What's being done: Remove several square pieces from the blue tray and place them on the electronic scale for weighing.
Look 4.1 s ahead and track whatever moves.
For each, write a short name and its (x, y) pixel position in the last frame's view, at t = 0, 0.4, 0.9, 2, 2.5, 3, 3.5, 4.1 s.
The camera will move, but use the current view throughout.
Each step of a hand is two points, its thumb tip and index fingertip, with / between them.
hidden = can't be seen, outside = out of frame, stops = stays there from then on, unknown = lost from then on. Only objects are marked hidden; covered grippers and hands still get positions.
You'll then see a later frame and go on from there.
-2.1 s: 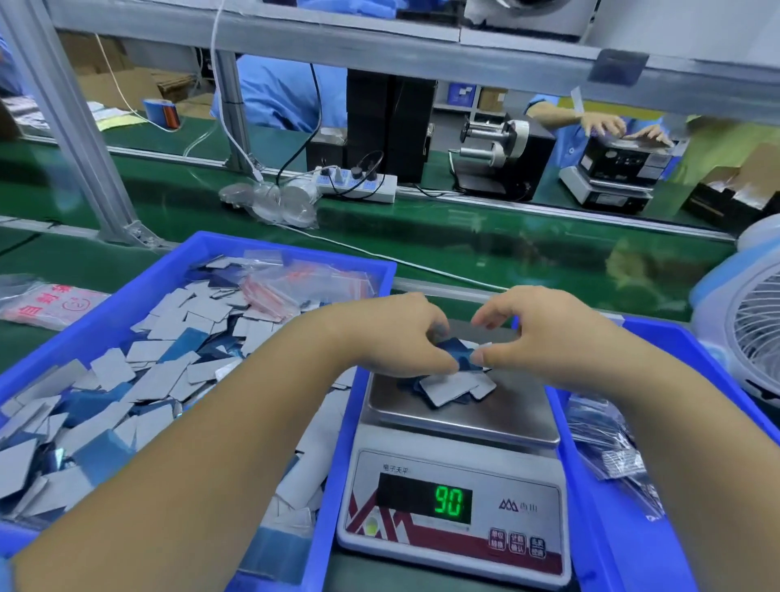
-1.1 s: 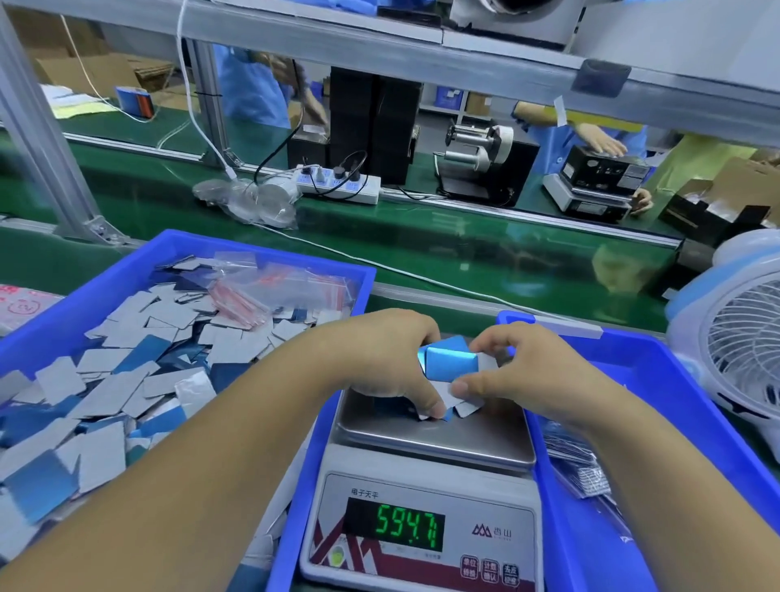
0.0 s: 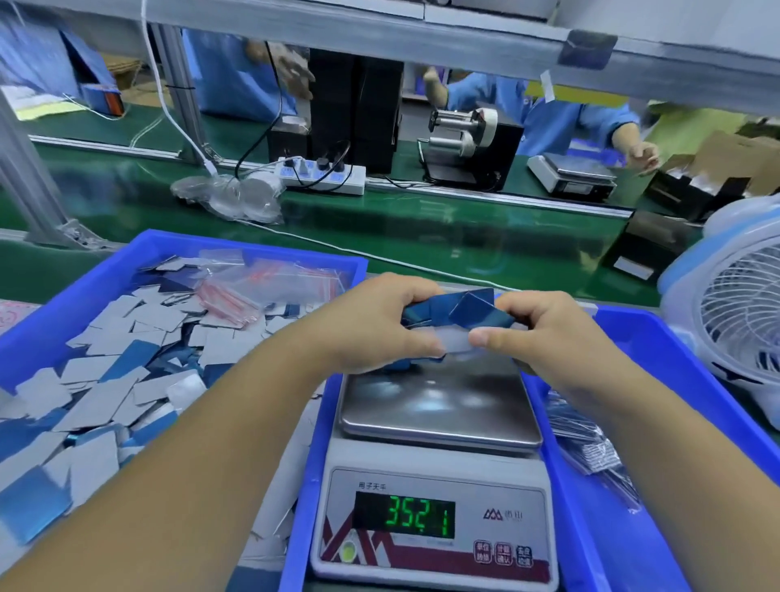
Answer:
bunch of blue and white square pieces: (451, 321) (458, 339) (451, 356) (445, 348) (426, 344) (433, 346) (452, 337) (447, 347)
left hand: (447, 347)/(463, 325) (458, 359)/(479, 312) (429, 314)/(465, 278) (448, 336)/(448, 332) (408, 290)/(419, 292) (430, 310)/(426, 320) (435, 286)/(441, 332) (427, 245)/(442, 289)
right hand: (468, 337)/(473, 337) (452, 358)/(445, 332) (445, 362)/(450, 331) (453, 367)/(464, 355) (456, 366)/(466, 359) (451, 362)/(456, 348) (449, 351)/(464, 338) (441, 360)/(441, 342)

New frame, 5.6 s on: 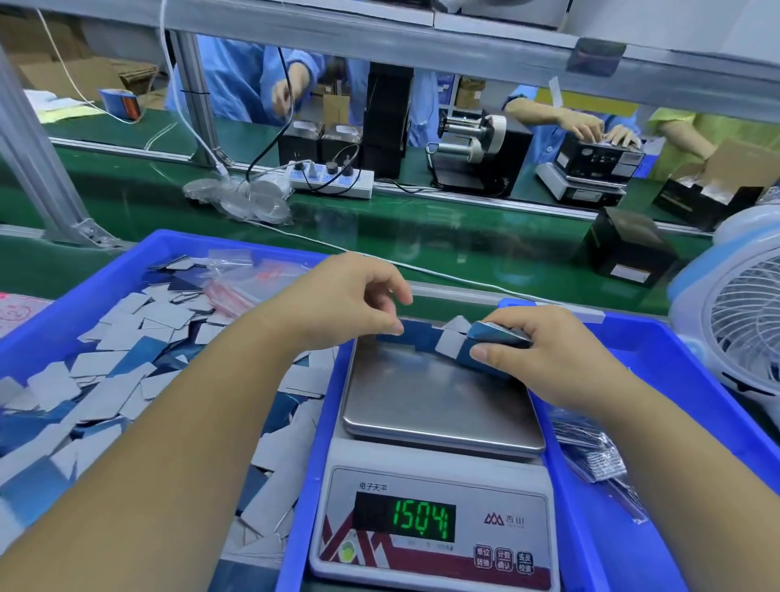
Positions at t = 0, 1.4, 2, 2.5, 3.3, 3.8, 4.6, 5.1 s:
bunch of blue and white square pieces: (457, 341) (468, 344) (468, 336) (467, 343) (458, 344) (465, 349) (471, 351) (457, 337)
left hand: (403, 326)/(408, 312) (453, 353)/(477, 314) (455, 351)/(472, 332) (449, 351)/(469, 323) (445, 345)/(466, 321) (445, 343)/(469, 320) (443, 337)/(464, 332) (428, 337)/(453, 330)
right hand: (471, 348)/(473, 348) (470, 332)/(466, 325) (485, 318)/(482, 314) (495, 309)/(502, 297) (467, 326)/(446, 313) (486, 322)/(474, 321) (525, 358)/(524, 348) (506, 335)/(495, 331)

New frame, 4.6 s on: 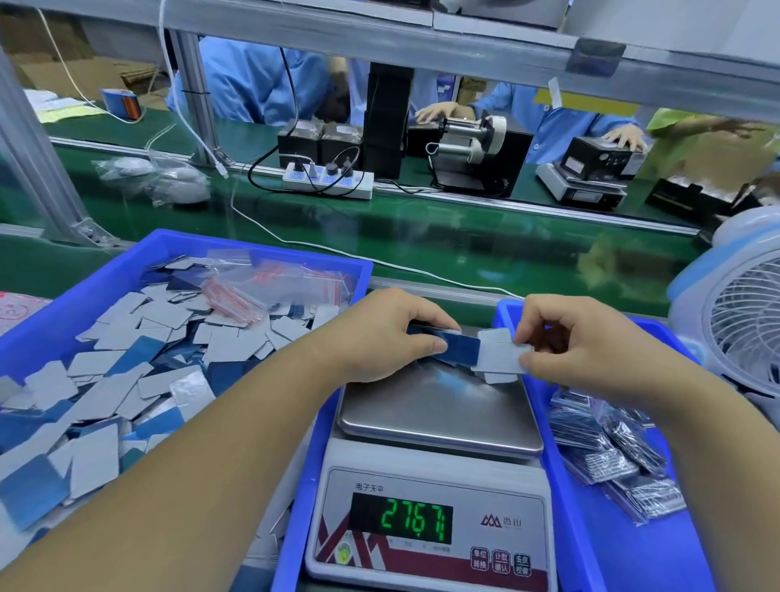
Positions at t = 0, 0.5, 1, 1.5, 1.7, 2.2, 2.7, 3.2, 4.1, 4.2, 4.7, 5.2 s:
bunch of blue and white square pieces: (469, 352) (455, 338) (442, 344) (443, 342) (448, 342) (454, 348) (452, 352) (457, 349) (465, 353) (474, 353) (461, 351) (461, 354)
left hand: (441, 338)/(462, 332) (426, 337)/(451, 330) (450, 366)/(464, 335) (435, 359)/(475, 301) (434, 357)/(477, 298) (420, 349)/(485, 303) (434, 348)/(477, 292) (432, 349)/(480, 314) (439, 361)/(501, 283) (445, 359)/(512, 280) (431, 339)/(467, 263) (436, 333)/(469, 267)
right hand: (523, 359)/(522, 349) (503, 336)/(493, 332) (465, 378)/(450, 372) (449, 361)/(471, 323) (450, 362)/(458, 329) (446, 368)/(444, 332) (464, 337)/(442, 317) (457, 361)/(460, 341) (452, 363)/(443, 345) (459, 365)/(449, 356) (444, 364)/(439, 342) (454, 363)/(441, 345)

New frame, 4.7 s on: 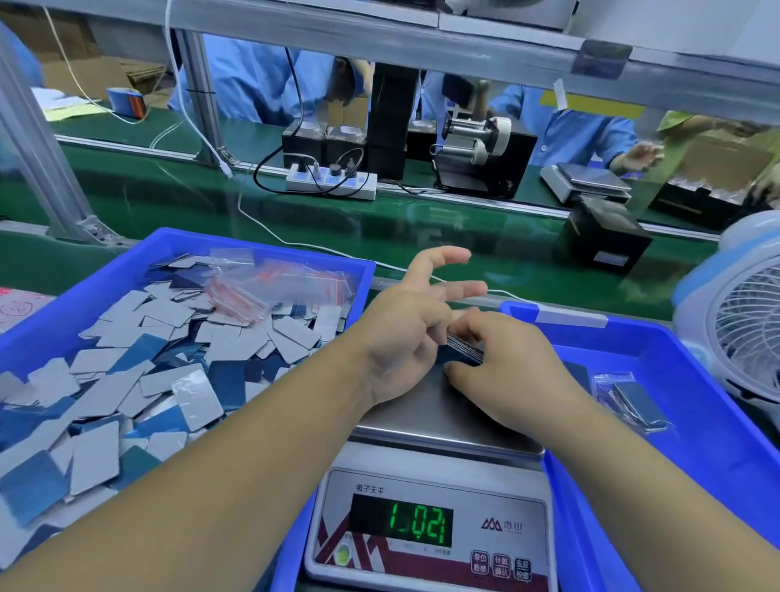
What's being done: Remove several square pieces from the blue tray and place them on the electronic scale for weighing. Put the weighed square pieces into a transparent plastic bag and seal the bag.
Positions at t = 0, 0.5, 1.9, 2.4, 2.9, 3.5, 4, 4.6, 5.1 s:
bunch of blue and white square pieces: (463, 353) (463, 356) (414, 372) (450, 320) (460, 313) (458, 316) (464, 312) (447, 363) (448, 322)
small transparent zip bag: hidden hidden (327, 295) (417, 296) (418, 278) (402, 286) (385, 272) (385, 286) (396, 283)
left hand: (433, 340)/(470, 264) (439, 334)/(472, 269) (299, 290)/(318, 296) (396, 276)/(409, 295) (438, 318)/(438, 303) (432, 336)/(431, 334) (427, 292)/(388, 317) (431, 287)/(405, 322) (415, 253)/(406, 312)
right hand: (446, 365)/(441, 343) (456, 365)/(444, 347) (407, 386)/(403, 364) (440, 340)/(453, 313) (454, 326)/(457, 305) (452, 333)/(453, 310) (459, 331)/(465, 309) (437, 372)/(435, 360) (442, 338)/(440, 308)

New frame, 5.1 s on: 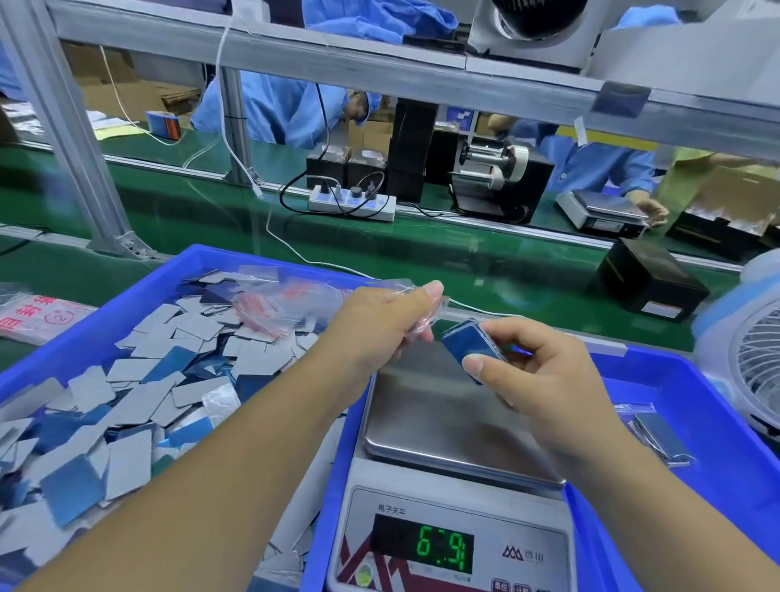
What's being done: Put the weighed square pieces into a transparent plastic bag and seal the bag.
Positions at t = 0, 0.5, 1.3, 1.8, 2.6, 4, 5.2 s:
bunch of blue and white square pieces: (473, 348) (479, 338) (493, 330) (481, 345) (457, 315) (466, 371) (461, 382)
small transparent zip bag: (423, 308) (424, 313) (438, 311) (439, 304) (448, 305) (467, 362) (463, 375)
left hand: (442, 279)/(432, 336) (452, 294)/(457, 341) (462, 300)/(467, 328) (470, 318)/(481, 325) (485, 346)/(491, 328) (453, 334)/(449, 330) (478, 347)/(477, 348)
right hand: (467, 363)/(466, 334) (472, 354)/(472, 326) (478, 344)/(489, 321) (469, 356)/(471, 333) (479, 344)/(488, 337) (493, 336)/(521, 314) (478, 353)/(519, 342)

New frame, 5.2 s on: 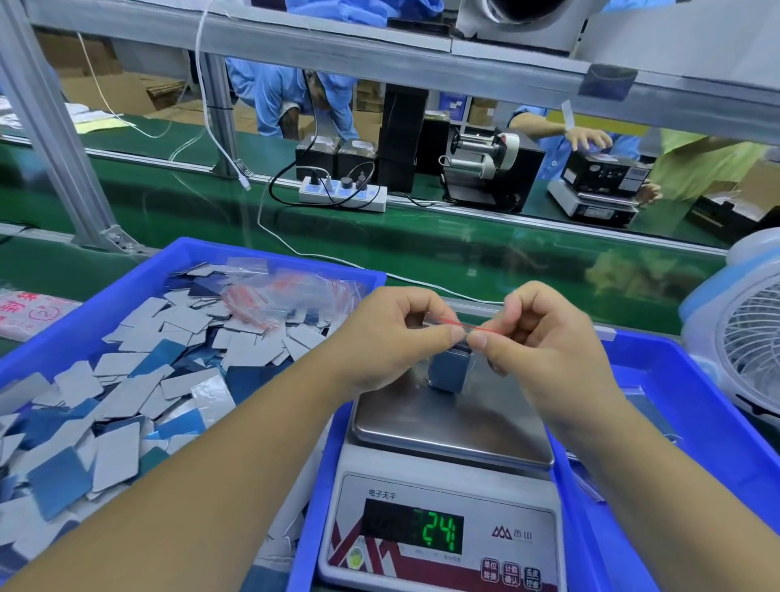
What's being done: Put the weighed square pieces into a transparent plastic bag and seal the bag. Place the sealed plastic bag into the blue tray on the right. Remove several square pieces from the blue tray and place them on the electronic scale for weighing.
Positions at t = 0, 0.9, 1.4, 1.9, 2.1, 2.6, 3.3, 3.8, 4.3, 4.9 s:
bunch of blue and white square pieces: (450, 367) (455, 370) (455, 370) (455, 370) (454, 372) (490, 365) (590, 397) hidden hidden hidden
small transparent zip bag: (451, 360) (454, 367) (454, 367) (454, 367) (453, 369) (490, 363) (590, 394) hidden hidden hidden
left hand: (465, 332)/(464, 333) (412, 304)/(418, 312) (408, 280)/(410, 312) (410, 285)/(410, 315) (416, 296)/(413, 320) (501, 310)/(502, 326) (577, 363)/(592, 364) (353, 303)/(378, 309) (323, 386)/(323, 344) (322, 430)/(311, 394)
right hand: (466, 338)/(506, 326) (478, 333)/(482, 338) (469, 344)/(471, 355) (467, 350)/(468, 359) (456, 349)/(459, 349) (488, 370)/(489, 361) (622, 391)/(582, 379) (424, 382)/(434, 390) (414, 376)/(401, 382) (406, 389)/(391, 395)

